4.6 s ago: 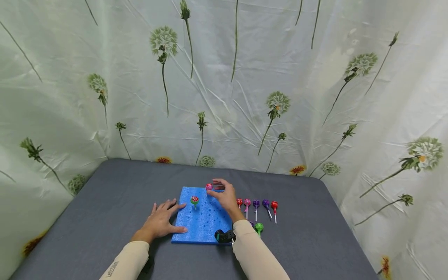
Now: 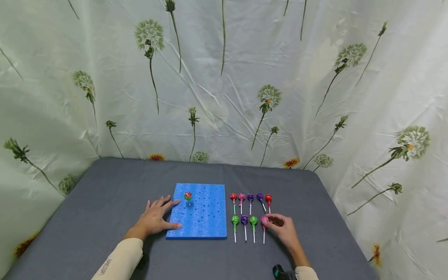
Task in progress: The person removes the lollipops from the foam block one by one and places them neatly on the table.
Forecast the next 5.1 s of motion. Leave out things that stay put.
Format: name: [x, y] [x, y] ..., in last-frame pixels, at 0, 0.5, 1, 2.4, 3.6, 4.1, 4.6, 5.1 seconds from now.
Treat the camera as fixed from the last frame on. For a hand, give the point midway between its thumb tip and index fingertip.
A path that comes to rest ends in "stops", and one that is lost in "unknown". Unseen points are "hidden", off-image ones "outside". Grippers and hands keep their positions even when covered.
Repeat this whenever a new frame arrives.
right hand: [262, 221] [260, 224] [260, 222] [260, 222] [244, 209] [212, 201] [191, 198] [183, 198]

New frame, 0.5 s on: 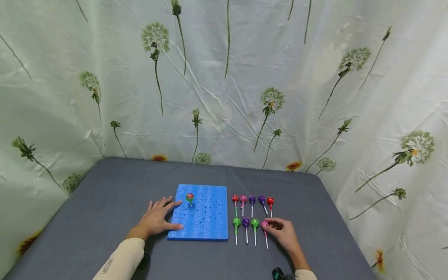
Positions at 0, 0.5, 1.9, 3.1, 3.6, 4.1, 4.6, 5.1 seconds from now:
right hand: [262, 226] [261, 225] [262, 224] [246, 211] [214, 202] [193, 199] [185, 199] [186, 200]

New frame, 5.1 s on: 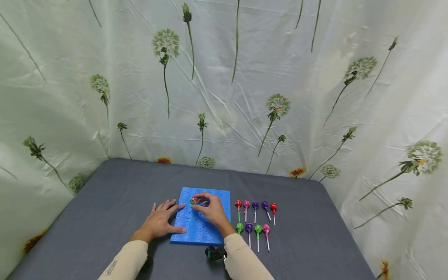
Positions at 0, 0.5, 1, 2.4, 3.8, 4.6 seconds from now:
green and red lollipop: [195, 201] [198, 198] [209, 198] [247, 206] [278, 230] hidden
right hand: [190, 202] [194, 199] [205, 198] [244, 207] [276, 229] unknown

